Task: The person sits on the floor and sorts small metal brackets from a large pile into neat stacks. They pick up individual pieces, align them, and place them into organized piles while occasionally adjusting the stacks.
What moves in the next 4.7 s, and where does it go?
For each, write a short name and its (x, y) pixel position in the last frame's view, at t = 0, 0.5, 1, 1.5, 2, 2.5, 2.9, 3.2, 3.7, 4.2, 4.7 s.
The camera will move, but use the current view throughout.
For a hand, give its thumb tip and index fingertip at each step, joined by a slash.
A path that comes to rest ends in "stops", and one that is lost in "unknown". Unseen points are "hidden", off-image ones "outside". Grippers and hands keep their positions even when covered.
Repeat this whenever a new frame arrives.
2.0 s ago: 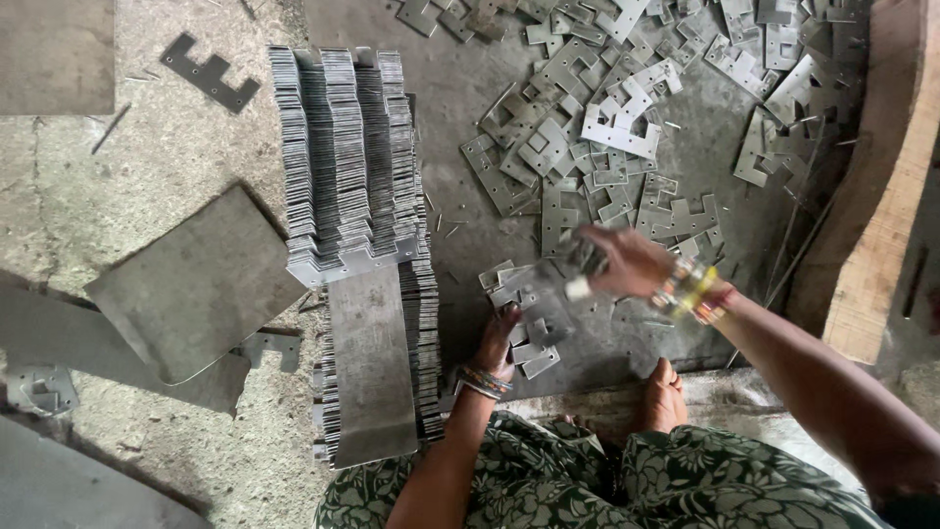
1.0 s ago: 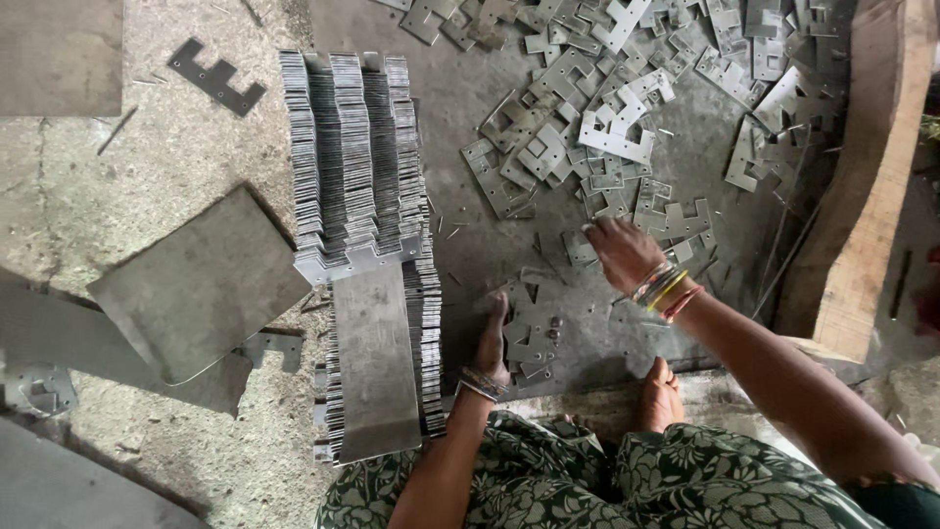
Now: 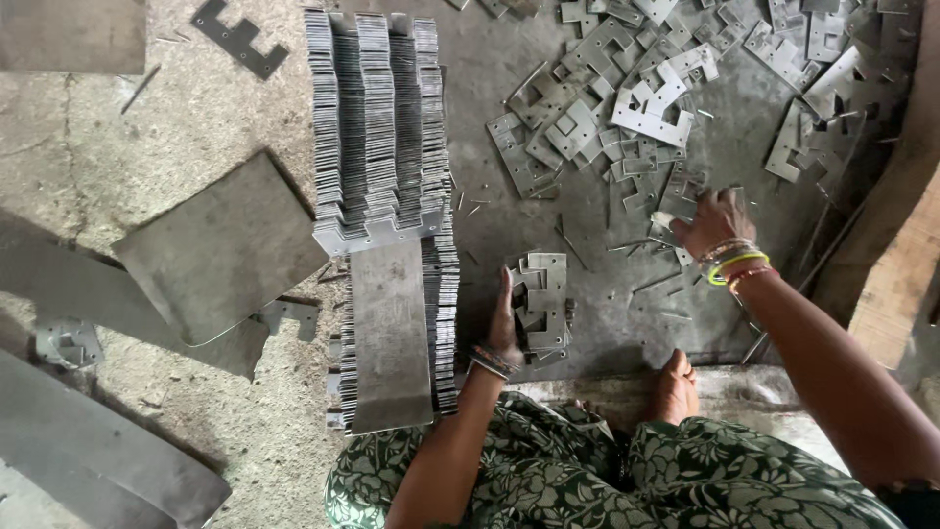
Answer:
E-shaped metal bracket: hidden hidden hidden hidden hidden hidden (827, 249) (827, 249) (797, 264) (837, 258) (538, 315)
left hand: (502, 277)/(523, 265) (523, 280)/(546, 275) (518, 284)/(539, 282) (524, 287)/(550, 294) (524, 290)/(547, 297) (522, 297)/(539, 290) (527, 293)/(549, 298) (519, 294)/(536, 287) (519, 299)/(536, 297) (535, 309)/(536, 294) (525, 299)/(535, 293)
right hand: (656, 226)/(698, 195) (668, 263)/(680, 235) (695, 235)/(680, 201) (699, 244)/(691, 187) (723, 243)/(703, 206) (710, 260)/(695, 205) (709, 265)/(703, 206) (702, 255)/(703, 197) (766, 230)/(817, 208) (796, 259)/(835, 243) (707, 265)/(707, 232)

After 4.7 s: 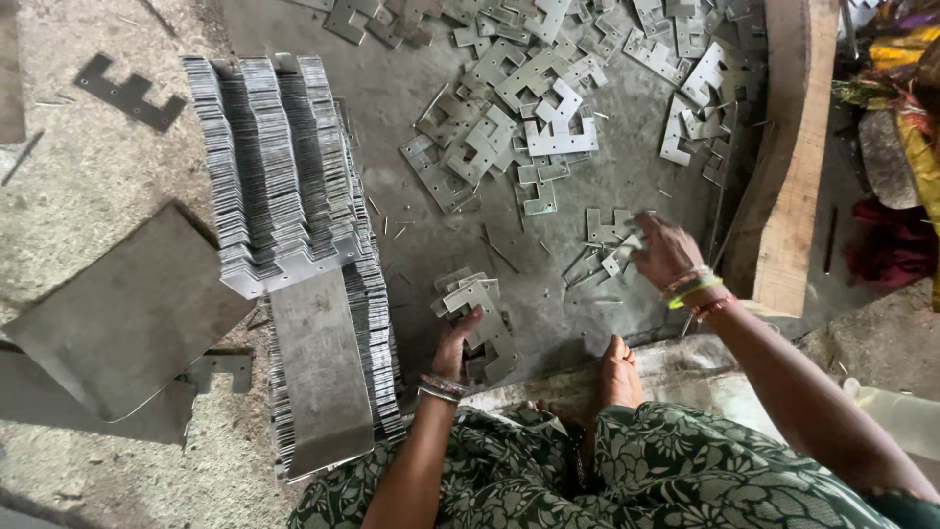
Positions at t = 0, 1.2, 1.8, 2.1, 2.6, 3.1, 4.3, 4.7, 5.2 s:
handful of E-shaped metal brackets: (482, 325) (482, 330) (482, 333) (481, 330) (485, 330) (484, 329) (478, 365) (489, 389) (474, 386)
E-shaped metal bracket: (613, 226) (613, 226) (615, 230) (619, 234) (633, 325) (612, 290) (534, 289) (442, 320) (446, 258)
left hand: (472, 313)/(481, 306) (477, 322)/(485, 315) (468, 320)/(479, 309) (480, 322)/(484, 311) (479, 318)/(482, 305) (470, 310)/(489, 295) (457, 357)/(489, 333) (487, 381)/(492, 364) (480, 378)/(479, 361)
right hand: (631, 253)/(626, 224) (626, 262)/(620, 235) (626, 253)/(614, 197) (629, 257)/(620, 206) (642, 305)/(630, 289) (613, 297)/(599, 271) (515, 266)/(508, 269) (454, 318)/(447, 307) (459, 236)/(469, 237)

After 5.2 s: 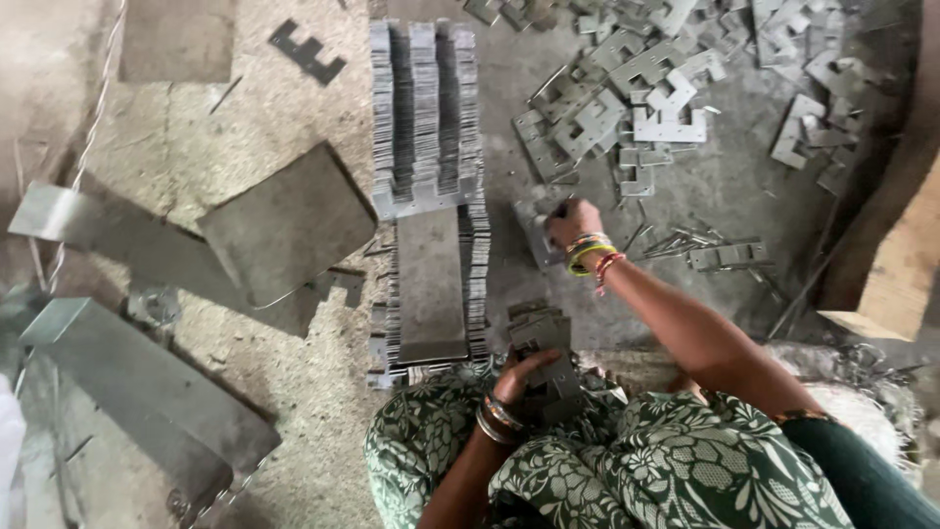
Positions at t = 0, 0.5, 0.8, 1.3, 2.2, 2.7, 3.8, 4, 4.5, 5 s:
handful of E-shaped metal brackets: (545, 360) (548, 356) (533, 349) (516, 344) (534, 326) (573, 278) (575, 274) (572, 277) (437, 196) (416, 194)
E-shaped metal bracket: (540, 232) (692, 246) (640, 287) (704, 303) (721, 235) hidden (740, 230) stops
left hand: (552, 353)/(553, 338) (546, 333)/(557, 328) (507, 337)/(539, 321) (502, 330)/(518, 328) (525, 297)/(536, 297) (585, 289)/(590, 272) (559, 254)/(544, 228) (584, 302)/(556, 251) (458, 312)/(419, 320) (470, 313)/(453, 325)
right hand: (551, 218)/(560, 221) (672, 239)/(690, 236) (660, 278)/(669, 269) (709, 291)/(703, 269) (692, 225)/(688, 221) (605, 298)/(619, 234) (599, 293)/(600, 254) (594, 284)/(591, 255) (486, 231)/(487, 184) (416, 226)/(401, 168)

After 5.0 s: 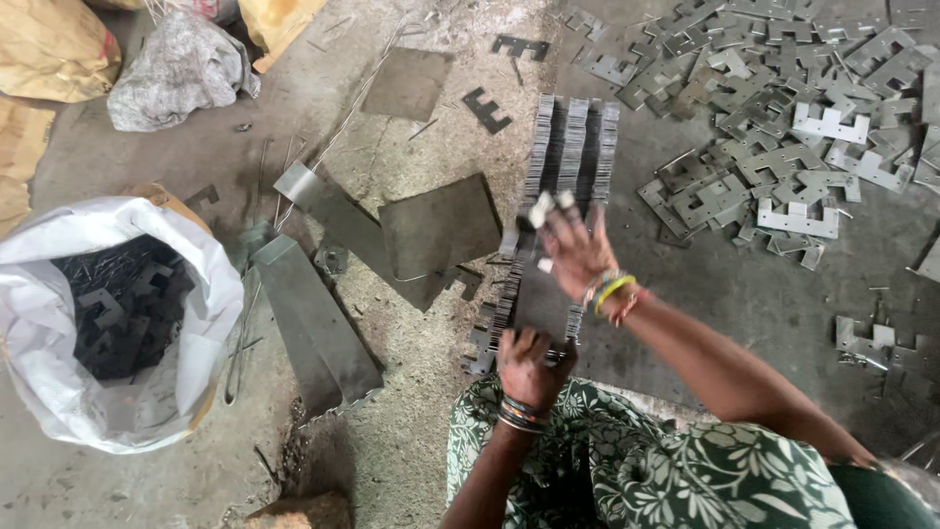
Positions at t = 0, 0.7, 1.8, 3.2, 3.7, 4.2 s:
E-shaped metal bracket: (872, 338) (872, 338) (864, 351) (787, 336) (678, 375) (679, 361)
left hand: (568, 343)/(551, 348) (563, 263)/(513, 195) (684, 394)/(686, 382) (639, 390)/(637, 386) (631, 338)/(662, 359) (650, 358)/(664, 341)
right hand: (539, 262)/(539, 212) (547, 240)/(619, 173) (888, 370)/(875, 324) (785, 351)/(796, 345) (808, 383)/(814, 353) (890, 420)/(939, 441)

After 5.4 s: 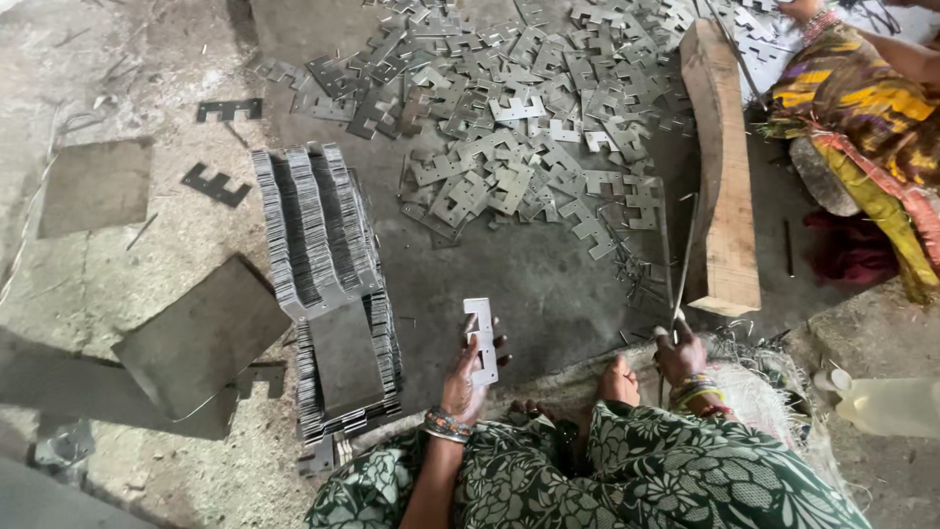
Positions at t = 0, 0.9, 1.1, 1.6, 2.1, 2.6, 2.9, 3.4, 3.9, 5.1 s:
E-shaped metal bracket: (480, 341) (494, 339) (481, 344) (473, 366) (493, 383) (501, 372) (493, 378) (502, 370) (469, 380) (481, 365)
pair of thin metal rods: (679, 272) (665, 276) (608, 261) (463, 131) (361, 104) (444, 142) (353, 100) (545, 178) (447, 188) (506, 212)
loose pile of metal brackets: (517, 125) (517, 125) (517, 125) (503, 101) (491, 105) (504, 104) (498, 103) (513, 111) (512, 114) (520, 116)
left hand: (473, 340)/(480, 316) (488, 333)/(491, 308) (479, 345)/(477, 319) (483, 363)/(483, 342) (498, 374)/(493, 357) (505, 366)/(505, 347) (498, 371)/(496, 354) (505, 367)/(503, 347) (476, 371)/(465, 353) (485, 358)/(480, 341)
right hand: (634, 322)/(643, 310) (711, 372)/(715, 341) (651, 317)/(647, 287) (523, 199)/(520, 158) (426, 152)/(423, 134) (498, 189)/(500, 168) (423, 165)/(423, 146) (605, 219)/(598, 197) (521, 241)/(511, 222) (602, 250)/(610, 249)

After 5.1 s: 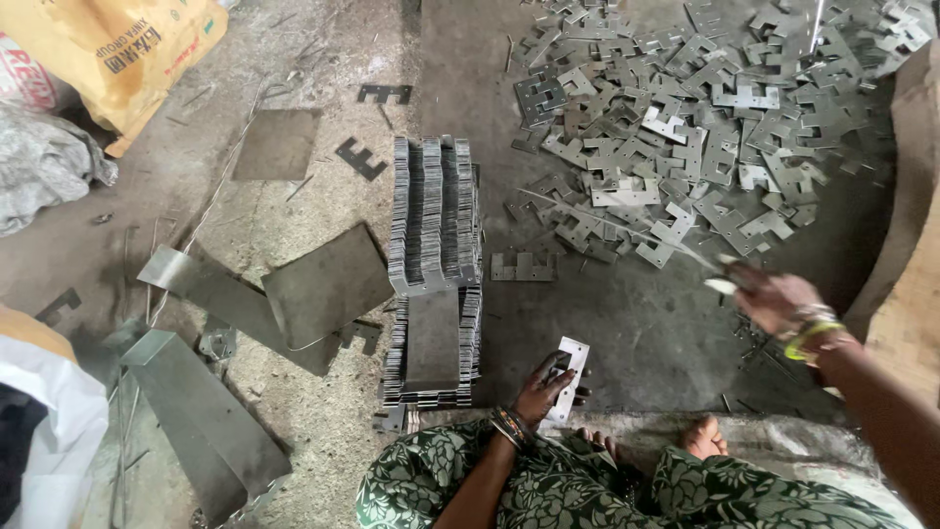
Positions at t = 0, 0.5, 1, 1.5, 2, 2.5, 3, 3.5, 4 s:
E-shaped metal bracket: (566, 379) (555, 365) (532, 363) (541, 370) (548, 362) (537, 363) (545, 360) stops
pair of thin metal rods: (632, 232) (681, 245) (723, 300) (708, 164) (730, 249) (633, 293) (749, 261) (689, 247) (844, 220)
loose pile of metal brackets: (673, 132) (668, 135) (668, 138) (669, 133) (670, 160) (674, 169) (670, 161) (666, 167) (674, 159)
left hand: (572, 374)/(571, 355) (560, 358)/(556, 341) (534, 355)/(528, 338) (545, 360)/(539, 344) (550, 355)/(547, 339) (540, 354)/(532, 339) (548, 347)/(548, 337) stops
right hand: (736, 294)/(746, 294) (770, 309)/(771, 289) (831, 327)/(821, 307) (736, 229)/(746, 210) (735, 312)/(751, 297) (736, 367)/(744, 359) (780, 304)/(805, 277) (709, 337)/(724, 304) (785, 294)/(807, 303)

